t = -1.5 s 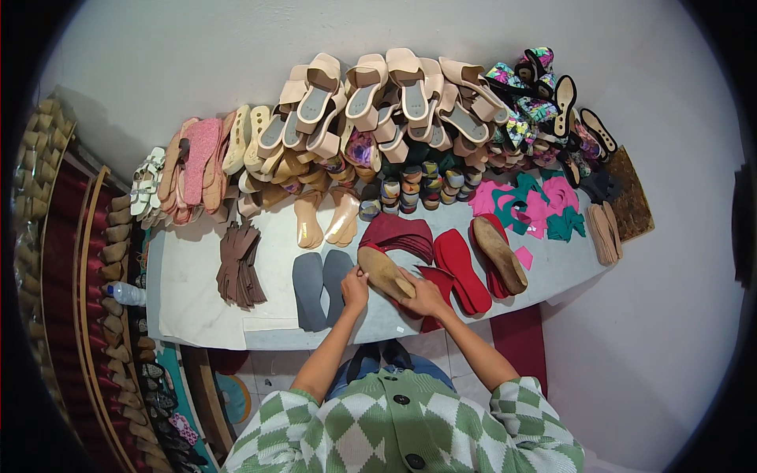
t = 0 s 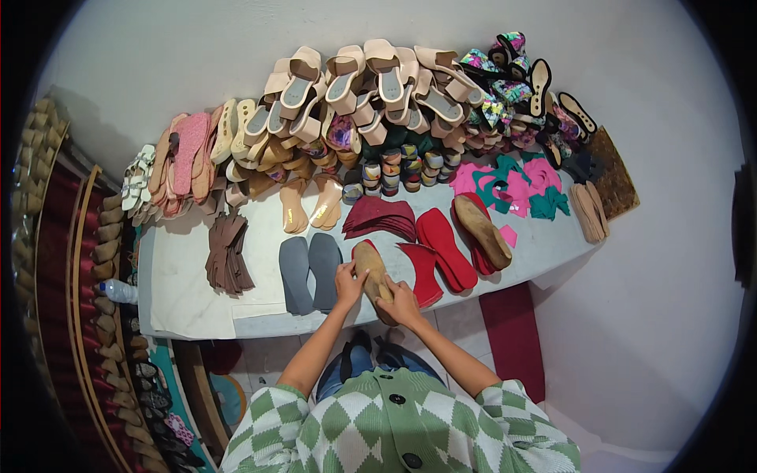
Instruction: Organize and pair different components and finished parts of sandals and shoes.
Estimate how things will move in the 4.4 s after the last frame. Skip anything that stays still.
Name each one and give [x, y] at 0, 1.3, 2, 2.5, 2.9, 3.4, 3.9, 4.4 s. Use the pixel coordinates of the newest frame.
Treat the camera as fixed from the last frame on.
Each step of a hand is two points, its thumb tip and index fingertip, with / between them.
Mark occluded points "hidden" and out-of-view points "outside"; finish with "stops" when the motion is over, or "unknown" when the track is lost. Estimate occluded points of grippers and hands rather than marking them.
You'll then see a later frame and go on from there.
maroon sandal upper strap: [422, 272] [422, 272] [376, 257] [371, 263] stops
left hand: [368, 272]/[357, 261] [373, 277]/[369, 267] [336, 260]/[340, 249] [355, 277]/[344, 275] [357, 283]/[344, 280] [356, 282]/[344, 282] [357, 276]/[356, 245] [354, 278]/[372, 238]
right hand: [378, 302]/[387, 274] [439, 248]/[434, 245] [395, 235]/[391, 236] [384, 253]/[384, 240] [386, 268]/[389, 254] stops

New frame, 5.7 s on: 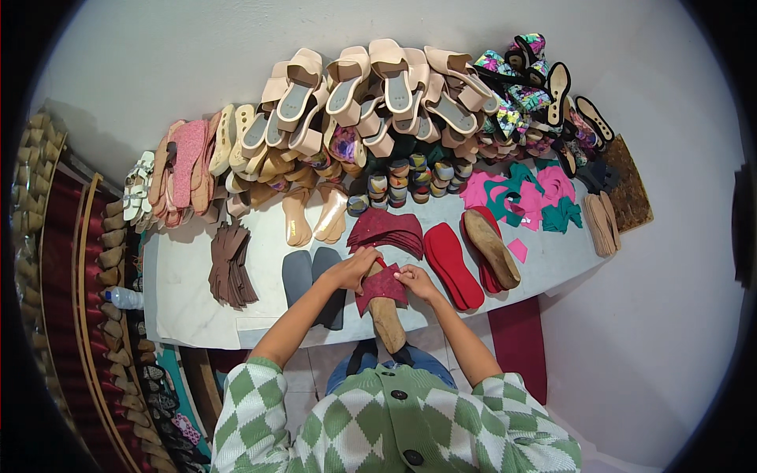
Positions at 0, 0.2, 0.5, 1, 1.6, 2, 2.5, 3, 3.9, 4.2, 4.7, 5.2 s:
wooden shoe last with red insole: [383, 307] [383, 307] [385, 305] [385, 306] [379, 309] [378, 311] [379, 311] [378, 309] [364, 318] [375, 311] [386, 299] [392, 298]
maroon sandal upper strap: [381, 286] [381, 286] [380, 284] [380, 285] [375, 288] [372, 288] [372, 287] [371, 286] [360, 293] [369, 287] [383, 280] [388, 280]
left hand: [360, 293]/[382, 258] [361, 293]/[383, 258] [362, 293]/[384, 256] [361, 293]/[385, 257] [357, 295]/[375, 263] [354, 298]/[379, 268] [355, 295]/[378, 267] [354, 294]/[376, 265] [352, 291]/[363, 275] [354, 293]/[374, 267] [370, 289]/[381, 247] [376, 281]/[376, 283]
right hand: [395, 274]/[396, 275] [394, 273]/[397, 275] [394, 271]/[398, 270] [396, 272]/[397, 270] [386, 277]/[384, 274] [385, 277]/[382, 277] [386, 289]/[382, 277] [388, 302]/[382, 285] [373, 300]/[375, 291] [366, 294]/[375, 284] [379, 292]/[383, 280] [386, 289]/[389, 279]

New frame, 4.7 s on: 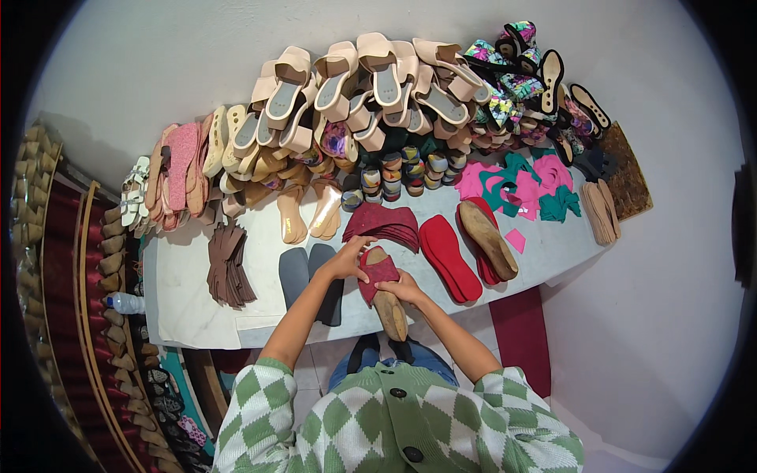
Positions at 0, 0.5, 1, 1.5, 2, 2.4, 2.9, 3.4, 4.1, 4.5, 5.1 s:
wooden shoe last with red insole: [384, 293] [390, 292] [388, 293] [392, 290] [393, 273] [414, 274] [399, 272] [388, 274] [390, 278] [393, 277] [386, 279]
maroon sandal upper strap: [380, 274] [385, 274] [380, 277] [383, 277] [385, 258] [409, 258] [391, 256] [381, 258] [383, 259] [390, 256] [383, 259]
left hand: [367, 284]/[377, 241] [373, 275]/[373, 277] [368, 279]/[365, 283] [366, 280]/[367, 284] [363, 262]/[368, 257] [399, 256]/[399, 254] [372, 256]/[372, 251] [374, 262]/[361, 247] [372, 262]/[371, 266] [384, 272]/[376, 264] [377, 277]/[370, 264]
right hand: [376, 287]/[380, 274] [383, 283]/[386, 273] [379, 291]/[395, 260] [390, 291]/[393, 259] [393, 274]/[397, 237] [426, 270]/[406, 251] [406, 269]/[396, 238] [388, 278]/[389, 240] [386, 274]/[391, 242] [392, 273]/[400, 244] [382, 278]/[388, 265]

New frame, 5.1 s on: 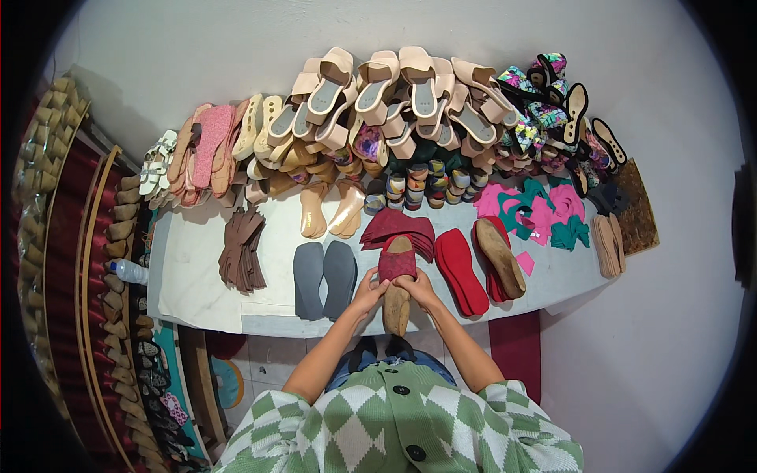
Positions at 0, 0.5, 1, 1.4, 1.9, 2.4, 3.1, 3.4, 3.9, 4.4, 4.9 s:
wooden shoe last with red insole: [397, 285] [402, 287] [404, 287] [400, 289] [397, 286] [373, 291] [391, 291] stops
maroon sandal upper strap: [397, 265] [402, 269] [404, 271] [400, 271] [398, 268] [364, 285] [380, 282] [385, 273] [373, 275] stops
left hand: [389, 281]/[383, 269] [394, 283]/[391, 272] [391, 269]/[389, 258] [387, 270]/[385, 258] [391, 264]/[380, 254] [369, 271]/[373, 266] [377, 262]/[384, 260] [387, 259]/[387, 251] [377, 272]/[369, 258] [378, 276]/[373, 262] [384, 275]/[372, 258]
right hand: [395, 282]/[401, 271] [398, 287]/[412, 259] [400, 289]/[412, 256] [397, 290]/[411, 250] [396, 288]/[410, 257] [395, 286]/[394, 275] [402, 280]/[399, 282] [402, 285]/[404, 276] [395, 279]/[398, 268] [397, 265]/[397, 256] [399, 258]/[398, 252]

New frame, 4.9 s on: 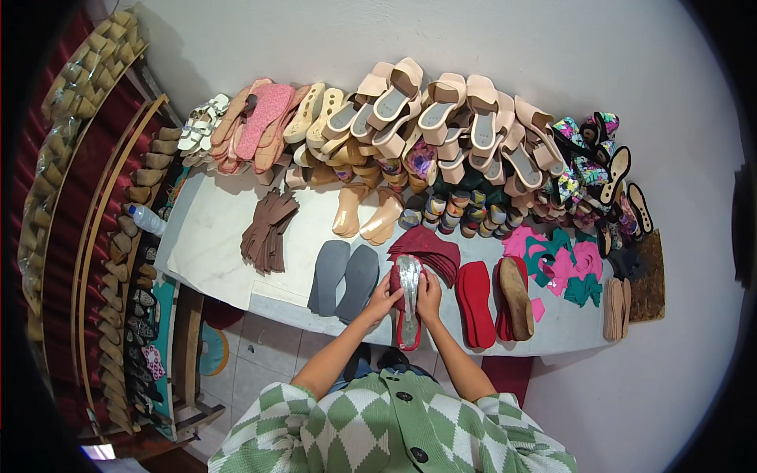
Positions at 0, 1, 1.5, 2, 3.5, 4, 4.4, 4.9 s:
left hand: [404, 289]/[396, 270] [332, 292]/[319, 284] [337, 292]/[326, 282] [358, 301]/[344, 293] [364, 305]/[347, 287] [364, 303]/[349, 292] [348, 285]/[371, 296] [359, 302]/[352, 299]

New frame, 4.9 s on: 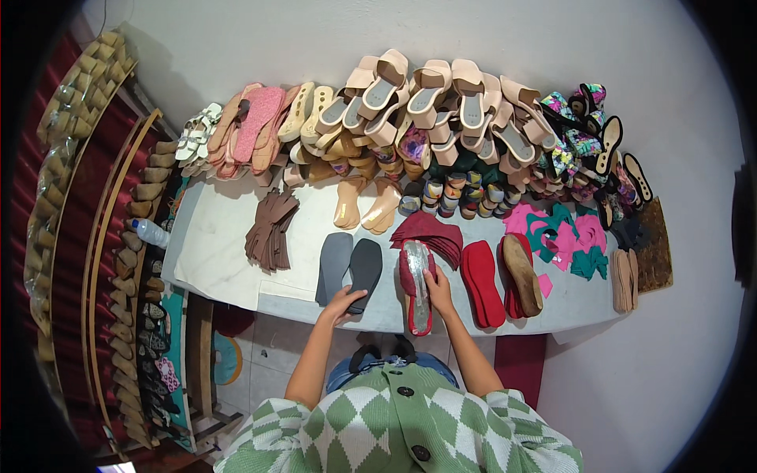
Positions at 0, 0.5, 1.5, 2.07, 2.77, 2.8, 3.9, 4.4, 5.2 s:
small stack of gray outsoles: [363, 276] [364, 275] [333, 256] [346, 263] [375, 276] [377, 277] [364, 269] stops
single dark gray outsole: hidden hidden [367, 282] [367, 282] hidden hidden [384, 285] [387, 283] [415, 278]
left hand: [365, 292]/[359, 291] [366, 310]/[347, 289] [339, 284]/[318, 272] [359, 293]/[343, 283] [387, 307]/[369, 291] [389, 307]/[371, 291] [383, 312]/[366, 301] [378, 299]/[374, 307] [411, 305]/[403, 284]

